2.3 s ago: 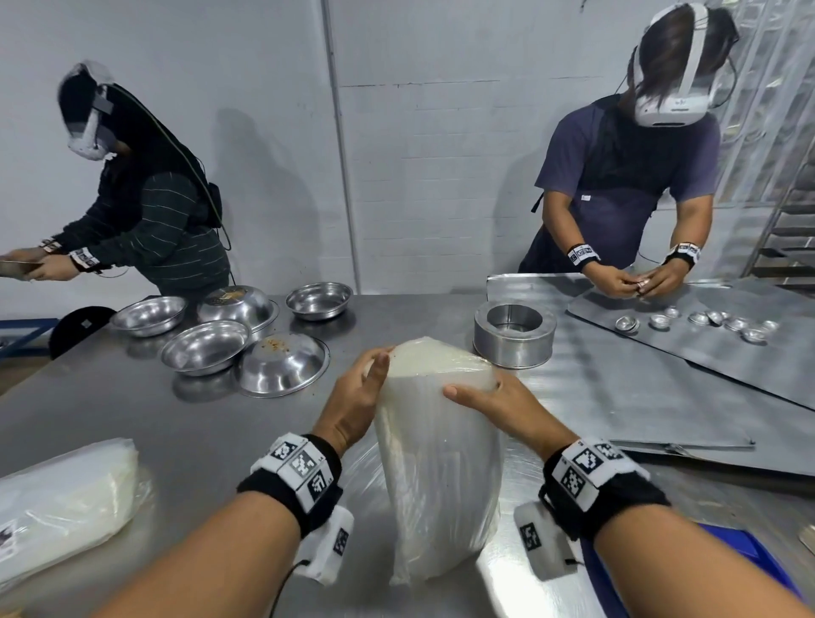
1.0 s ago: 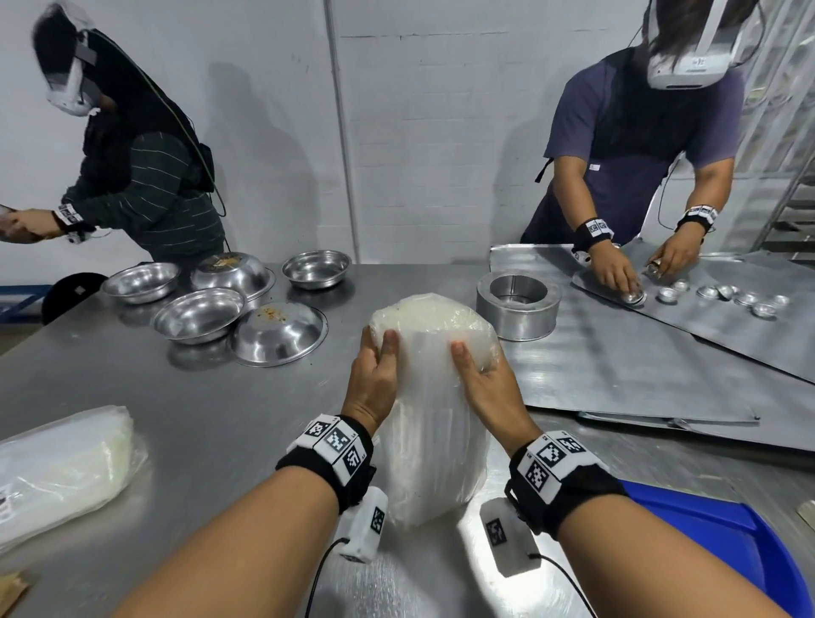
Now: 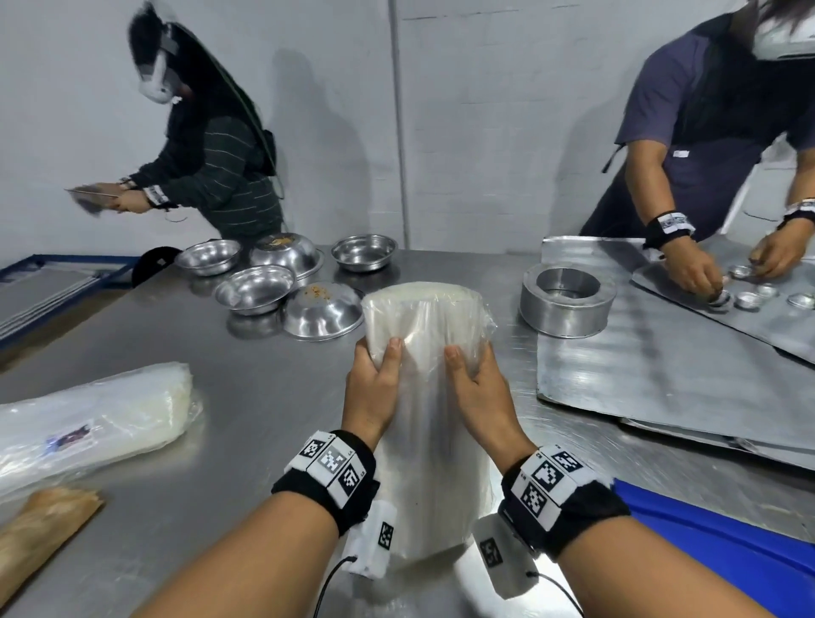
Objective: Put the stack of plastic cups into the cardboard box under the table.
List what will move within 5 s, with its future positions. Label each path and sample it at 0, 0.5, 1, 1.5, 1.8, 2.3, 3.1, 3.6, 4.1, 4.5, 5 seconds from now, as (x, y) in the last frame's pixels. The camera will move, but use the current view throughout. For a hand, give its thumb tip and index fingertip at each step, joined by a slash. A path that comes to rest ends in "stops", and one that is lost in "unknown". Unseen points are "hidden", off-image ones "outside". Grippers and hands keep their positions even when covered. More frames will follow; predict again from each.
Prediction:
clear plastic-wrapped pack of cups: (427, 420) outside hidden hidden outside outside outside outside outside outside outside
left hand: (389, 338)/(384, 339) (137, 432)/(147, 433) outside outside outside outside outside outside (40, 567)/(59, 556) (71, 569)/(92, 541) (107, 565)/(116, 542)
right hand: (445, 344)/(452, 336) (223, 418)/(233, 406) outside outside outside outside outside (12, 617)/(45, 595) (71, 577)/(120, 550) (116, 571)/(156, 560) (139, 571)/(166, 560)

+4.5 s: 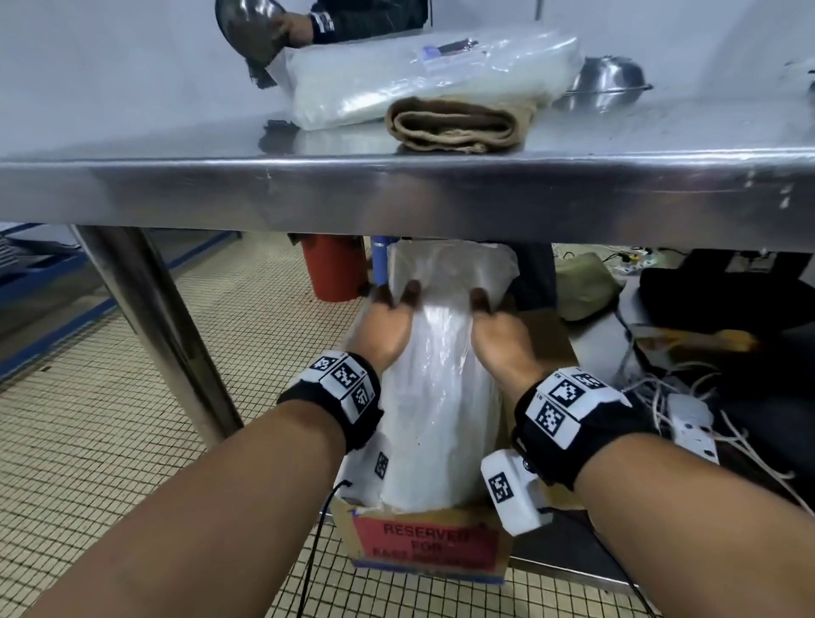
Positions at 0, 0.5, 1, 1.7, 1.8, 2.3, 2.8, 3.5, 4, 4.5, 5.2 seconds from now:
clear plastic-wrapped pack of cups: (442, 372) (449, 385) (441, 433) (411, 383) (411, 383) (411, 383) (411, 383) (411, 383) hidden hidden hidden
plastic-wrapped pack with label: (430, 74) (430, 74) (430, 74) (430, 74) (430, 74) (430, 74) (430, 74) (430, 74) (430, 74) (430, 74) (422, 93)
left hand: (420, 275)/(399, 281) (426, 310)/(406, 307) (431, 383)/(425, 392) (344, 381)/(342, 383) (333, 388)/(330, 395) (245, 371)/(248, 381) (78, 181)/(119, 225) outside outside outside/(359, 21) (433, 66)/(412, 112)
right hand: (477, 286)/(486, 310) (465, 324)/(476, 331) (424, 385)/(443, 380) (372, 371)/(381, 374) (361, 373)/(371, 378) (303, 344)/(324, 365) (226, 155)/(277, 223) outside outside outside/(504, 21) (496, 52)/(573, 99)

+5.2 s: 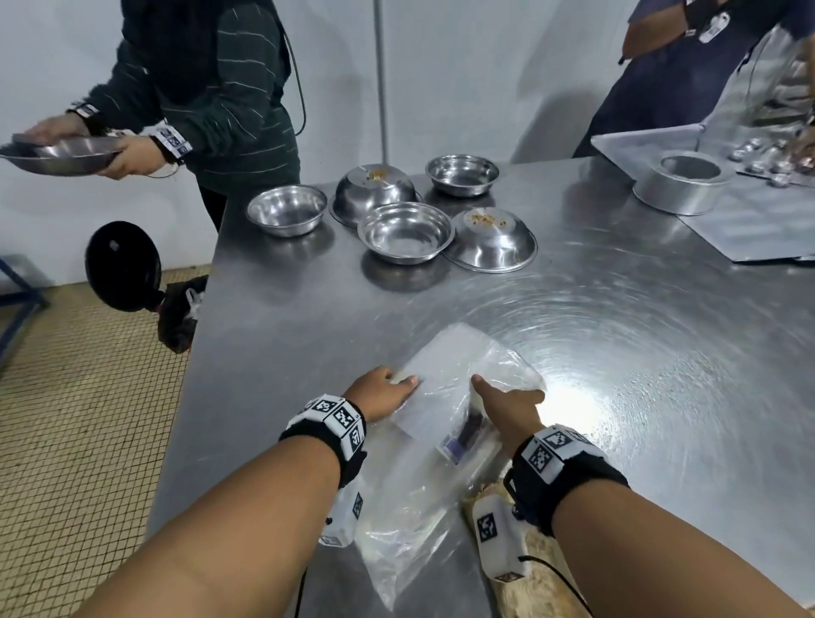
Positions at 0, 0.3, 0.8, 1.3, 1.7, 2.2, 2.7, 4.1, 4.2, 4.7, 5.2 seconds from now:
plastic-wrapped pack with label: (437, 449) (439, 447) (436, 351) (410, 349) (402, 334) (396, 322) (399, 317) (398, 316) (396, 318) (398, 323) (403, 318)
left hand: (417, 376)/(389, 384) (420, 373)/(400, 397) (397, 293)/(388, 308) (367, 314)/(360, 313) (355, 268)/(352, 271) (344, 246)/(345, 239) (347, 216)/(357, 224) (317, 225)/(359, 185) (313, 221)/(365, 200) (328, 224)/(358, 228) (310, 227)/(333, 235)
right hand: (476, 375)/(536, 402) (475, 373)/(531, 390) (463, 278)/(528, 260) (432, 282)/(471, 262) (416, 249)/(430, 227) (409, 251)/(424, 232) (417, 239)/(406, 225) (435, 199)/(423, 142) (432, 202)/(396, 173) (383, 214)/(389, 214) (440, 209)/(415, 222)

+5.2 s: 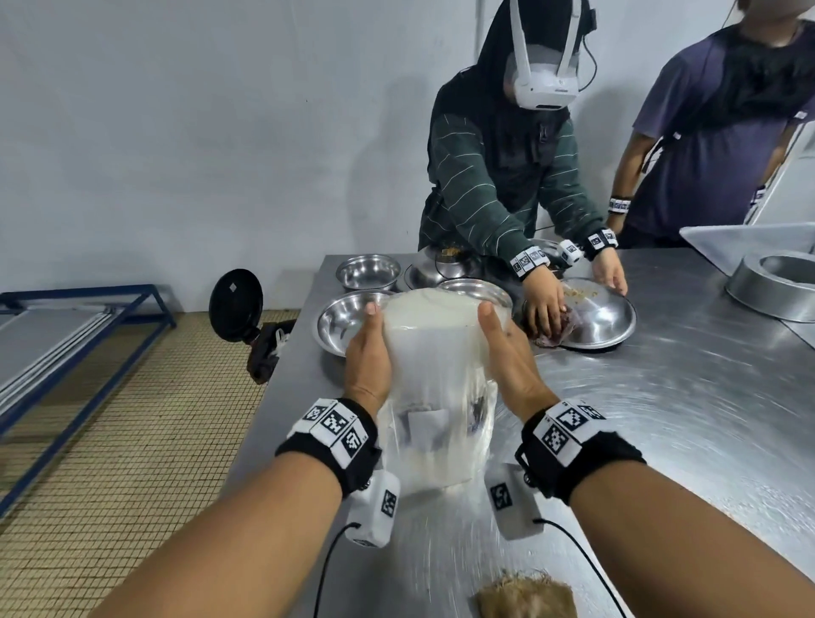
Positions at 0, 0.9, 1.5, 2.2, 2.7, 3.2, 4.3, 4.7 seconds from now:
plastic-wrapped pack with label: (436, 389) (458, 388) (415, 536) hidden hidden outside outside outside
left hand: (373, 300)/(392, 307) (398, 341)/(381, 328) (348, 374)/(336, 353) outside outside outside outside outside/(425, 610)
right hand: (478, 300)/(463, 305) (474, 335)/(468, 325) (455, 364)/(445, 353) outside outside outside outside unknown

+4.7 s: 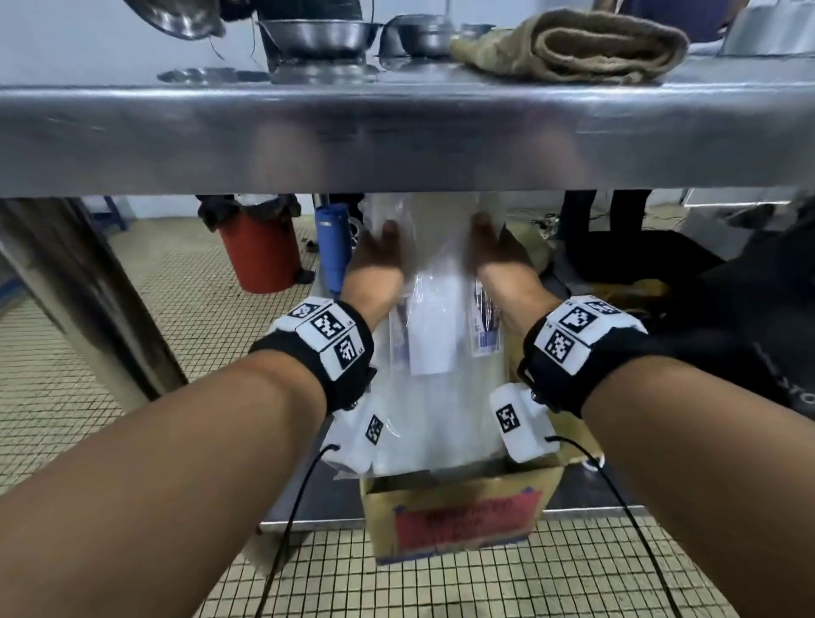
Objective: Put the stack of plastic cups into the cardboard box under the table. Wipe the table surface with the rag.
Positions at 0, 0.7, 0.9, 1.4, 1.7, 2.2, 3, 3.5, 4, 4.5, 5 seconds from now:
plastic-wrapped pack with label: (436, 329) (448, 388) (443, 392) (436, 400) (462, 405) stops
folded brown rag: (579, 48) (579, 48) (579, 48) (579, 48) (579, 48) (579, 48) (531, 75) (509, 111) (553, 120) (772, 131) (654, 122)
left hand: (392, 224)/(385, 237) (406, 328)/(393, 334) (416, 353)/(396, 362) (432, 390)/(414, 390) (427, 420)/(419, 425) (420, 280)/(405, 270) (365, 35)/(345, 44) (394, 41)/(371, 66) (415, 63)/(389, 57) (556, 61)/(512, 60) (552, 71)/(511, 61)

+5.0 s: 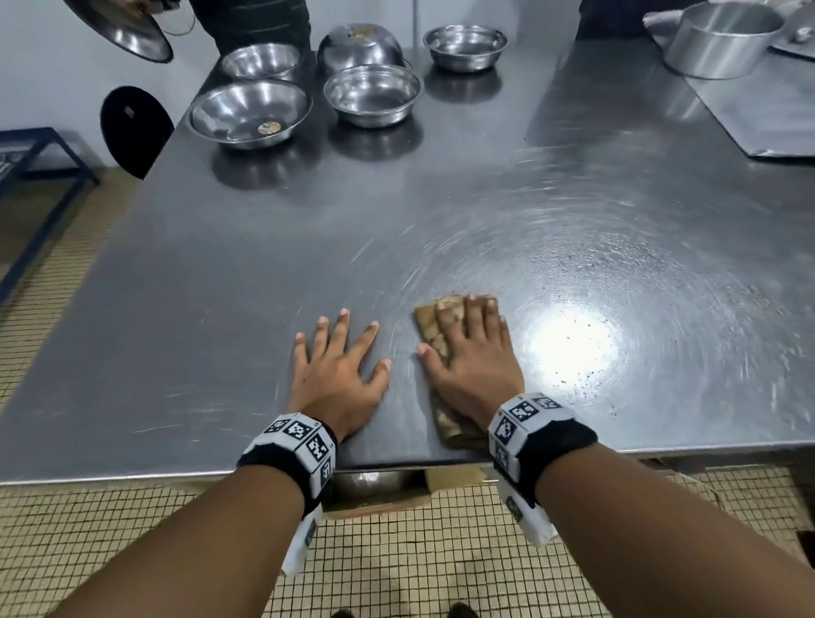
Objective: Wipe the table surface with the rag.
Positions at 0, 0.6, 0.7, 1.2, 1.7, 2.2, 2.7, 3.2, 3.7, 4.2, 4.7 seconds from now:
folded brown rag: (456, 370) (630, 411) (656, 395) (614, 346) (617, 411) (790, 380) (664, 365) (800, 405) (789, 344) (749, 397) outside
left hand: (383, 359)/(371, 317) (448, 347)/(430, 307) (457, 344)/(436, 307) (455, 342)/(434, 305) (467, 347)/(444, 310) (547, 347)/(516, 313) (545, 347)/(516, 312) (647, 358)/(612, 316) (673, 344)/(636, 303) (673, 341)/(636, 301) (675, 326)/(629, 291)
right hand: (425, 348)/(445, 302) (618, 385)/(629, 335) (640, 366)/(651, 322) (586, 319)/(612, 286) (610, 394)/(622, 344) (785, 351)/(798, 311) (665, 347)/(669, 302) outside/(808, 338) (784, 314)/(802, 285) (768, 373)/(773, 325) outside

